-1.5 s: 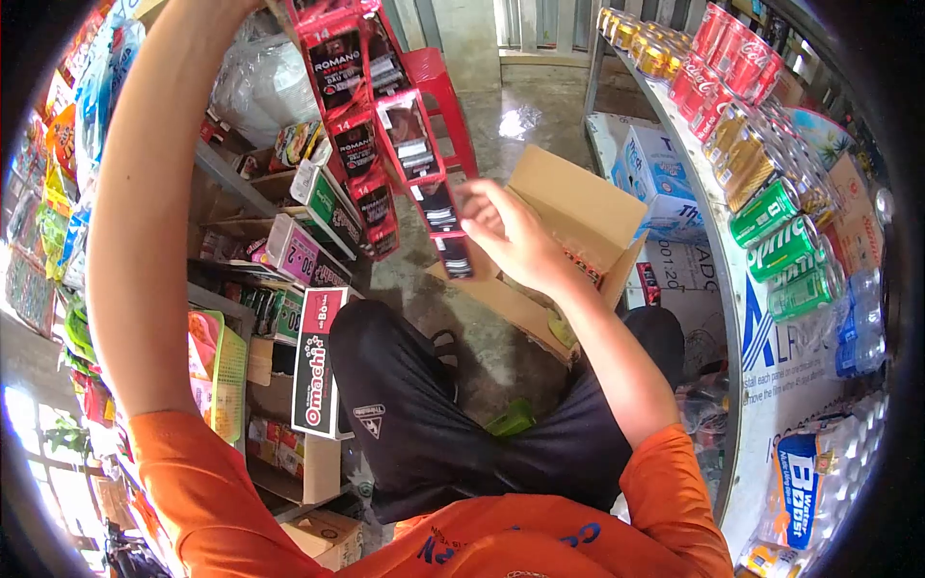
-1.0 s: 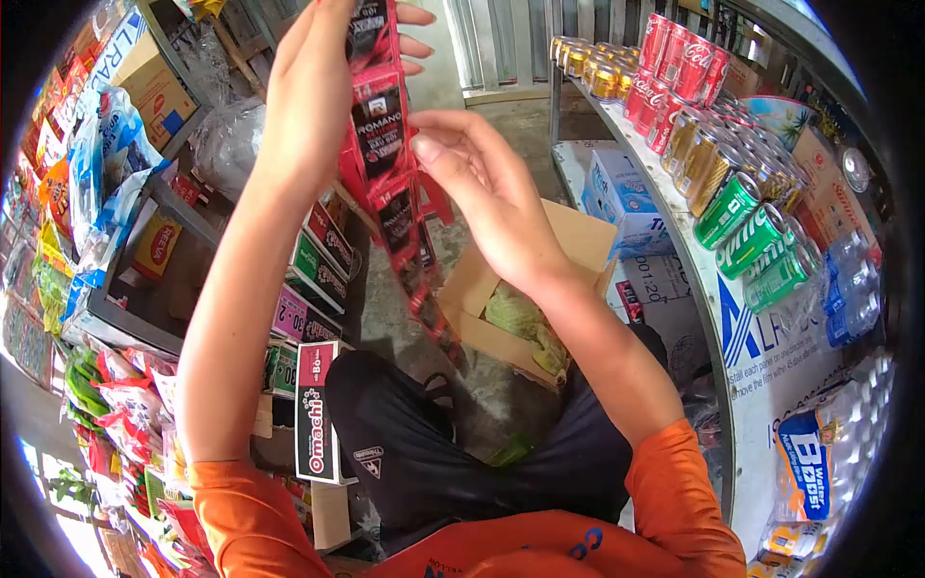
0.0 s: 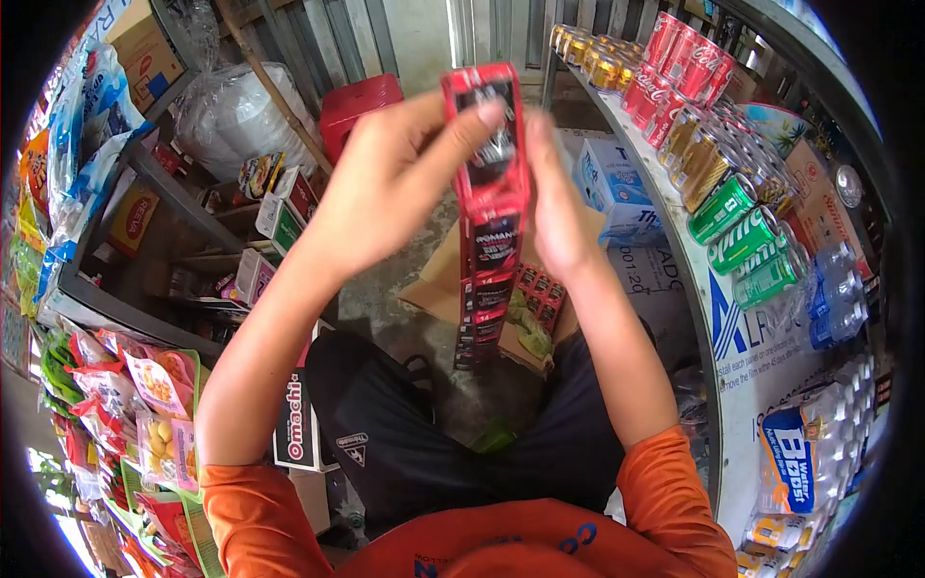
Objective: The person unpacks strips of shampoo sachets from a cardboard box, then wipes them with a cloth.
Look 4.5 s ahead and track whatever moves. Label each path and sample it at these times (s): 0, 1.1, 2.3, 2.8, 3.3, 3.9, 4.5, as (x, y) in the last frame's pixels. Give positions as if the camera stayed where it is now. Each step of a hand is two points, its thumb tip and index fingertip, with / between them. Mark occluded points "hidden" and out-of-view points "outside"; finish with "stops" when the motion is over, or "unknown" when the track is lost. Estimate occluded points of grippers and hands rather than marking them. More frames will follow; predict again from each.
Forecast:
narrow red shampoo sachet strip: (490, 210) (380, 259) (483, 237) (463, 230) (462, 250) (492, 296) (445, 279)
left hand: (497, 123)/(481, 146) (168, 105)/(193, 85) (474, 140)/(503, 153) (445, 81)/(478, 77) (399, 106)/(435, 105) (381, 228)/(389, 243) (409, 256)/(470, 264)
right hand: (535, 122)/(485, 134) (615, 282)/(570, 278) (504, 257)/(521, 200) (477, 317)/(458, 281) (502, 321)/(488, 320) (511, 324)/(500, 317) (453, 283)/(445, 266)

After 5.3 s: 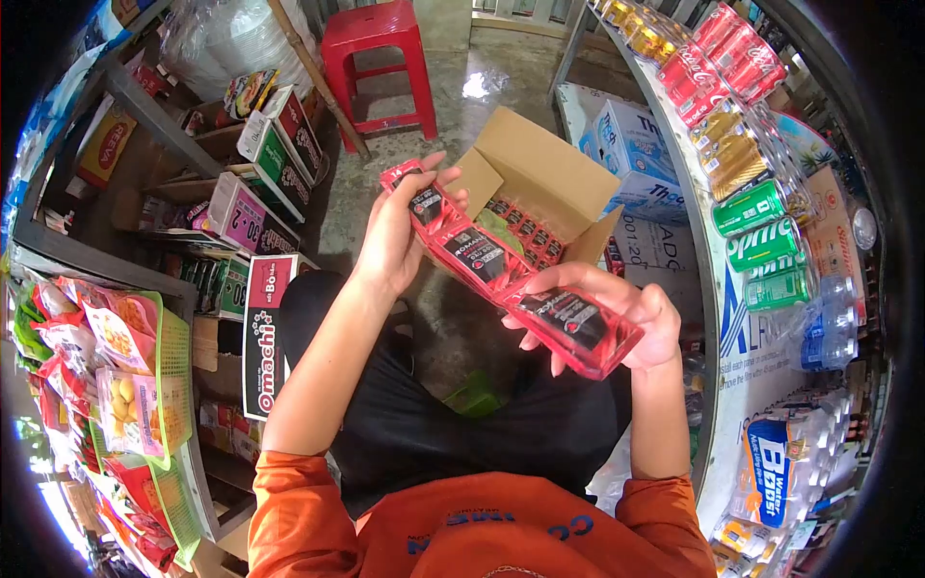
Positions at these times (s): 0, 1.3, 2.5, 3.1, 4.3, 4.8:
narrow red shampoo sachet strip: (503, 275) (484, 226) (550, 256) (544, 229) (550, 264) (612, 277)
left hand: (423, 171)/(435, 158) (444, 120)/(491, 137) (445, 199)/(512, 222) (462, 170)/(532, 191) (516, 212)/(545, 217) (570, 203)/(617, 228)
right hand: (646, 303)/(527, 279) (515, 305)/(507, 242) (586, 295)/(565, 230) (583, 294)/(574, 246) (554, 295)/(581, 249) (613, 304)/(645, 267)

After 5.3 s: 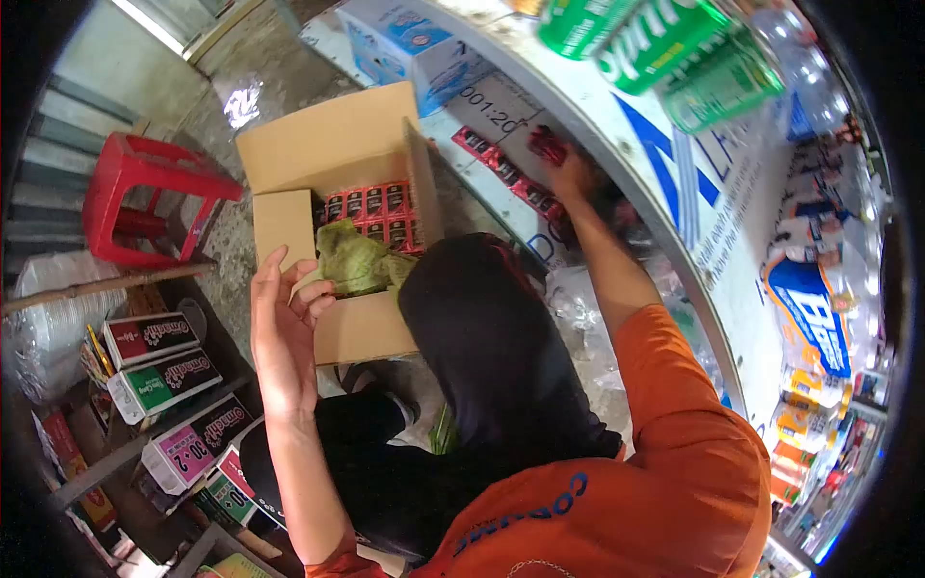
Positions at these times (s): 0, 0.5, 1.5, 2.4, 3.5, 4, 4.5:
narrow red shampoo sachet strip: (548, 147) hidden hidden hidden (512, 118) hidden hidden
green cloth: (358, 260) (358, 260) (293, 319) (292, 152) (350, 108) (378, 90) (363, 94)
wide red shampoo sachet sheet: (373, 214) (373, 214) (373, 214) (373, 214) (380, 238) (373, 208) (165, 353)
left hand: (268, 272)/(288, 245) (208, 294)/(228, 261) (231, 382)/(202, 335) (225, 260)/(224, 240) (374, 229)/(376, 222) (309, 186)/(308, 176) (81, 384)/(79, 367)
right hand: (540, 163)/(561, 146) (516, 160)/(544, 132) (243, 325)/(240, 314) (251, 122)/(248, 132) (359, 9)/(331, 28) (394, 3)/(379, 10) (334, 86)/(335, 71)

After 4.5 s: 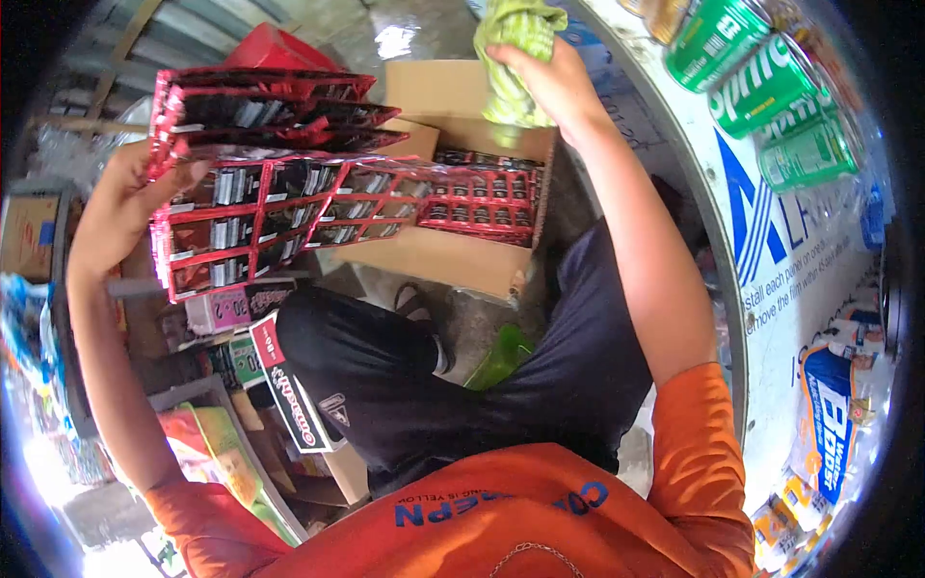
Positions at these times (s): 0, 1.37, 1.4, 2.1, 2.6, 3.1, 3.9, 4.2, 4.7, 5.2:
green cloth: (516, 61) (268, 297) (260, 310) (254, 385) (228, 364) (231, 366) (299, 367) (237, 343) (272, 308) (359, 331)
wide red shampoo sachet sheet: (282, 181) (311, 368) (315, 369) (324, 392) (305, 381) (304, 363) (303, 360) (313, 377) stops
left hand: (191, 173)/(194, 164) (355, 417)/(351, 381) (358, 418)/(355, 382) (291, 419)/(306, 407) (280, 416)/(289, 398) (280, 407)/(286, 392) (277, 408)/(281, 397) (279, 411)/(283, 399) stops
right hand: (497, 44)/(499, 35) (260, 285)/(282, 256) (254, 305)/(274, 273) (267, 402)/(251, 377) (246, 369)/(233, 359) (255, 377)/(241, 368) (287, 414)/(272, 413) (272, 365)/(258, 357) (309, 358)/(286, 355) (313, 300)/(327, 285)

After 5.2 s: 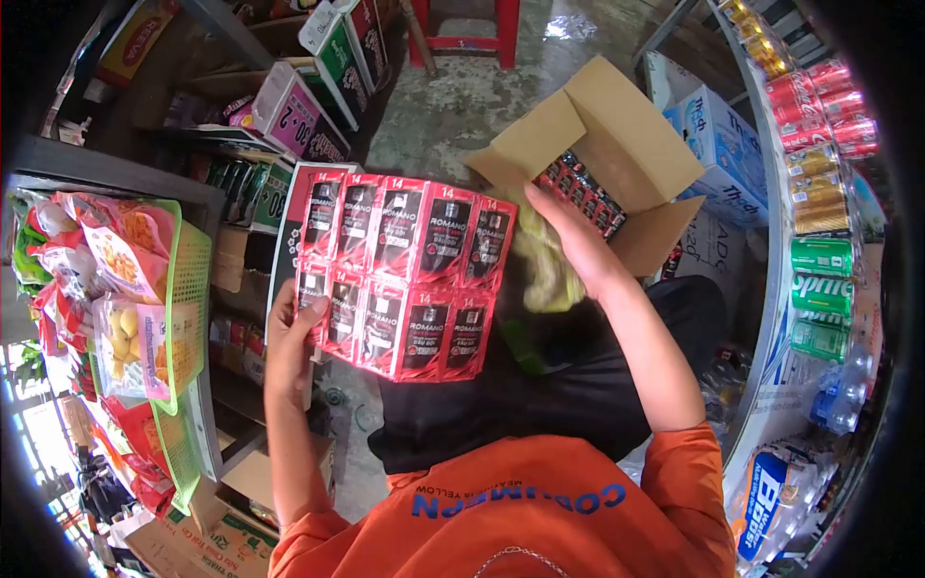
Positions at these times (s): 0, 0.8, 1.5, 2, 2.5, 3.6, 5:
green cloth: (546, 260) (516, 316) (343, 238) (296, 262) (342, 338) (563, 219) hidden
wide red shampoo sachet sheet: (402, 275) (379, 231) (414, 235) (410, 225) (420, 236) (422, 272) (386, 173)
left hand: (321, 298)/(321, 276) (259, 253)/(251, 217) (277, 249)/(307, 217) (303, 262)/(310, 222) (307, 266)/(304, 227) (335, 292)/(324, 233) unknown
right hand: (525, 196)/(509, 189) (520, 352)/(516, 353) (367, 331)/(351, 288) (344, 276)/(322, 253) (378, 325)/(350, 296) (534, 237)/(549, 210) unknown

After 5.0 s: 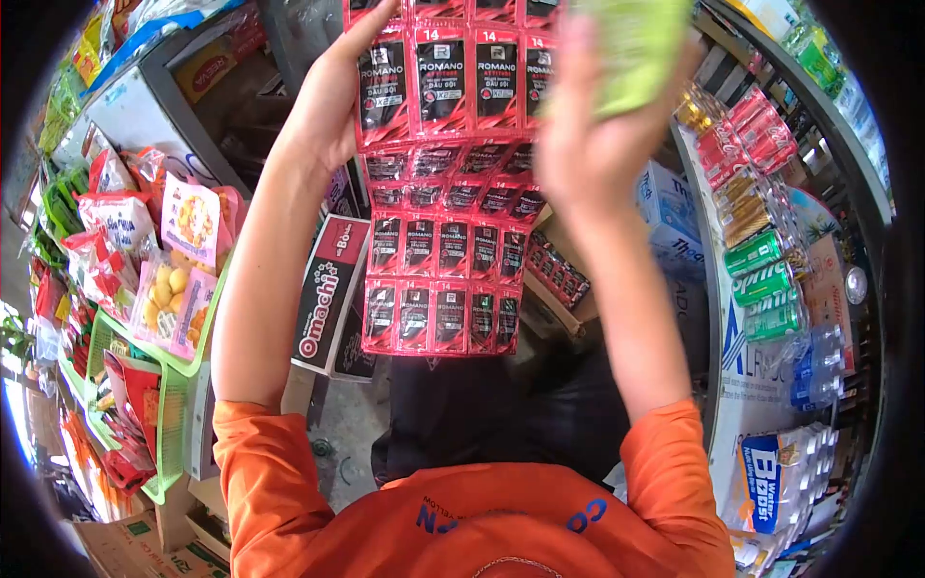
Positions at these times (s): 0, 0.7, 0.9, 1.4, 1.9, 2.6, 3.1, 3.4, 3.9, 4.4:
green cloth: (629, 51) (443, 228) (426, 243) (402, 300) (369, 234) (415, 203) (375, 273) (458, 330) (458, 303) (439, 226)
wide red shampoo sachet sheet: (448, 166) (421, 162) (419, 184) (416, 223) (412, 200) (412, 204) (427, 213) (436, 204) (441, 216) (447, 213)
left hand: (383, 12)/(421, 17) (350, 12)/(377, 1) (343, 28)/(364, 28) (368, 98)/(381, 104) (368, 59)/(387, 69) (367, 43)/(387, 52) (394, 34)/(410, 47) (414, 21)/(432, 36) (430, 11)/(447, 28) (442, 8)/(456, 24)
right hand: (538, 32)/(556, 8) (406, 278)/(395, 238) (447, 258)/(431, 217) (411, 291)/(390, 294) (383, 214)/(365, 206) (467, 204)/(453, 188) (385, 269)/(381, 257) (366, 369)/(361, 360) (396, 322)/(388, 309) (471, 296)/(466, 276)

